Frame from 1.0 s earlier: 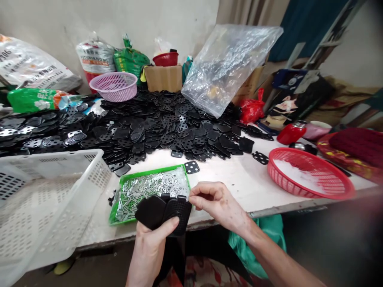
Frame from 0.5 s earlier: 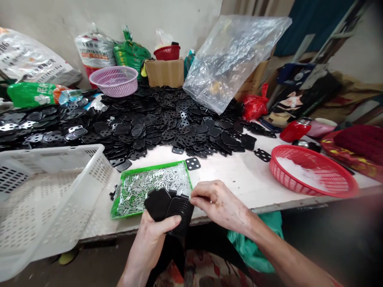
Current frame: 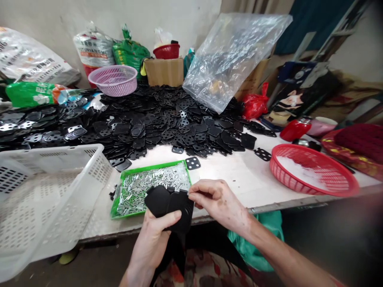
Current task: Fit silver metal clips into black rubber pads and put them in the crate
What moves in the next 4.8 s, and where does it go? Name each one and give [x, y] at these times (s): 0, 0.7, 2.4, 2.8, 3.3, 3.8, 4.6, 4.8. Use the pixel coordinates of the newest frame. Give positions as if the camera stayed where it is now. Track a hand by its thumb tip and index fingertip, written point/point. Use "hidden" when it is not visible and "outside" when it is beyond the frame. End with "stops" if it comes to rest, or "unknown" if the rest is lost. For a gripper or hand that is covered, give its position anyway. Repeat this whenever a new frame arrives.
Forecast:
black rubber pad: [181, 211] [179, 215] [232, 185] [233, 181] stops
black rubber pad: hidden hidden [176, 215] [175, 211] [165, 205] [167, 202] [170, 202] [173, 202]
black rubber pad: [157, 201] [152, 200] [163, 204] [157, 202] [143, 202] [145, 200] [150, 199] [151, 198]
left hand: [181, 209]/[175, 191] [176, 198]/[167, 187] [171, 199]/[170, 191] [173, 200]/[166, 188] [161, 198]/[153, 190] [162, 196]/[156, 188] [167, 195]/[158, 184] [169, 196]/[160, 184]
right hand: [190, 194]/[189, 199] [193, 197]/[184, 184] [223, 171]/[215, 172] [176, 201]/[175, 199] [184, 180]/[186, 181] [191, 176]/[185, 179] [178, 182]/[176, 177] [180, 181]/[178, 174]

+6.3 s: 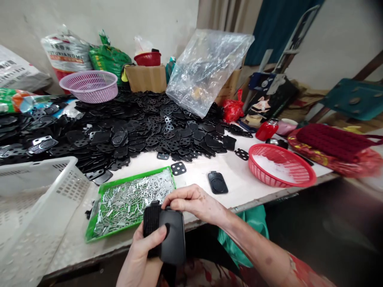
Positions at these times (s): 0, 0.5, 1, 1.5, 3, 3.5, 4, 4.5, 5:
black rubber pad: [172, 236] [209, 192] [195, 192] stops
black rubber pad: hidden [139, 216] [144, 210] [131, 219] [143, 220] [148, 223] [150, 226] [156, 242] [189, 195]
black rubber pad: [151, 221] [140, 220] [128, 218] [116, 223] [126, 223] [132, 219] [132, 222] [146, 228] [143, 222]
left hand: [165, 223]/[158, 211] [126, 207]/[138, 198] [137, 205]/[137, 195] [135, 211]/[127, 207] [147, 215]/[141, 202] [147, 215]/[138, 205] [152, 218]/[150, 207] [160, 227]/[155, 213] [133, 210]/[142, 199]
right hand: [170, 206]/[163, 211] [205, 177]/[199, 177] [152, 209]/[148, 193] [168, 186]/[170, 189] [160, 196]/[153, 199] [160, 196]/[147, 181] [166, 198]/[147, 181] [162, 210]/[154, 211] [190, 182]/[182, 177]

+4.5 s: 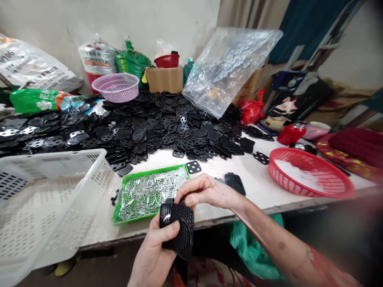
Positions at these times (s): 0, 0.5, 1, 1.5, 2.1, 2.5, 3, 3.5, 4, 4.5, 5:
black rubber pad: [182, 230] [208, 193] [228, 185] stops
black rubber pad: [166, 218] [163, 213] [154, 210] [154, 213] [164, 208] [165, 211] [167, 211] [180, 225] [212, 191] stops
silver metal clip: hidden hidden hidden hidden [161, 190] [167, 192] [169, 193] hidden hidden hidden hidden
left hand: [180, 219]/[173, 206] [155, 201]/[162, 192] [151, 199]/[149, 196] [152, 201]/[153, 198] [164, 198]/[166, 194] [168, 200]/[170, 196] [169, 201]/[169, 198] [180, 210]/[177, 206] [187, 206]/[184, 197] [188, 205]/[189, 202] [214, 232]/[217, 209]
right hand: [184, 203]/[176, 203] [207, 181]/[199, 175] [193, 179]/[188, 182] [186, 183]/[184, 190] [168, 185]/[161, 188] [173, 187]/[165, 181] [178, 188]/[164, 175] [178, 199]/[168, 204] [213, 182]/[204, 176] [205, 171]/[200, 171] [198, 169]/[198, 169]

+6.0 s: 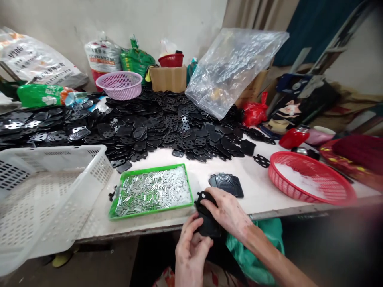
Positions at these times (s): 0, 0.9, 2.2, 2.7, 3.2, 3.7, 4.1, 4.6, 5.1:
black rubber pad: [208, 223] [183, 196] [165, 208] [155, 216] [120, 210] [119, 211] [136, 208] [152, 212] [155, 207]
black plate with holes: [205, 203] [188, 209] [169, 210] [160, 216] [129, 210] [130, 210] [145, 208] [158, 213] [161, 208]
silver metal clip: hidden hidden hidden hidden hidden hidden [146, 186] [155, 189] [161, 186]
left hand: [206, 232]/[202, 219] [176, 207]/[180, 193] [164, 205]/[161, 196] [160, 207]/[163, 202] [124, 203]/[130, 200] [125, 202]/[133, 198] [145, 200]/[151, 196] [157, 202]/[164, 199] [161, 200]/[167, 194]
right hand: [205, 196]/[203, 194] [186, 203]/[185, 201] [174, 196]/[169, 189] [164, 199]/[165, 209] [155, 191]/[155, 193] [158, 185]/[154, 189] [153, 182]/[149, 185] [161, 188]/[155, 189] [166, 184]/[167, 182]

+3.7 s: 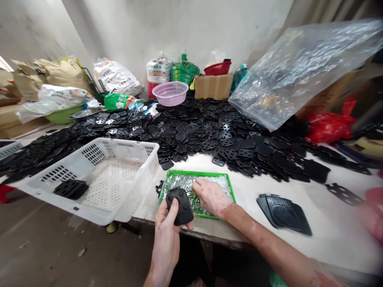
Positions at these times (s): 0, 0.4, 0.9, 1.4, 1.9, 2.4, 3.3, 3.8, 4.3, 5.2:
black rubber pad: [180, 206] [195, 209] [209, 218] [212, 215] [210, 214] [207, 237] [174, 215] [176, 215] [178, 216] [181, 217]
black plate with holes: [181, 208] [196, 211] [209, 220] [213, 217] [211, 215] [209, 238] [176, 216] [177, 216] [179, 216] [182, 217]
silver metal clip: hidden [198, 190] [208, 195] [213, 193] [212, 198] hidden hidden hidden hidden hidden
left hand: [177, 198]/[181, 197] [196, 203]/[198, 200] [207, 209]/[213, 207] [213, 208]/[216, 203] [215, 212]/[209, 200] [191, 223]/[196, 215] [168, 204]/[171, 195] [172, 206]/[173, 197] [174, 206]/[173, 196] [178, 207]/[177, 197]
right hand: [200, 191]/[195, 193] [205, 188]/[200, 190] [214, 196]/[207, 195] [219, 193]/[218, 191] [218, 197]/[217, 199] [212, 211]/[203, 204] [204, 201]/[203, 203] [208, 198]/[203, 198] [206, 206]/[202, 207] [208, 202]/[207, 207]

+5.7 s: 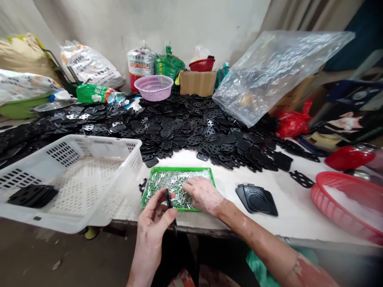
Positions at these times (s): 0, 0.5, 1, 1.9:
black rubber pad: [171, 210] [179, 208] [187, 209] [188, 213]
black plate with holes: [172, 210] [180, 208] [189, 209] [189, 213]
left hand: [172, 207]/[165, 190] [188, 204]/[176, 188] [195, 200]/[185, 187] [194, 204]/[187, 188]
right hand: [193, 193]/[187, 193] [191, 184]/[187, 174] [194, 188]/[191, 174] [197, 198]/[184, 184]

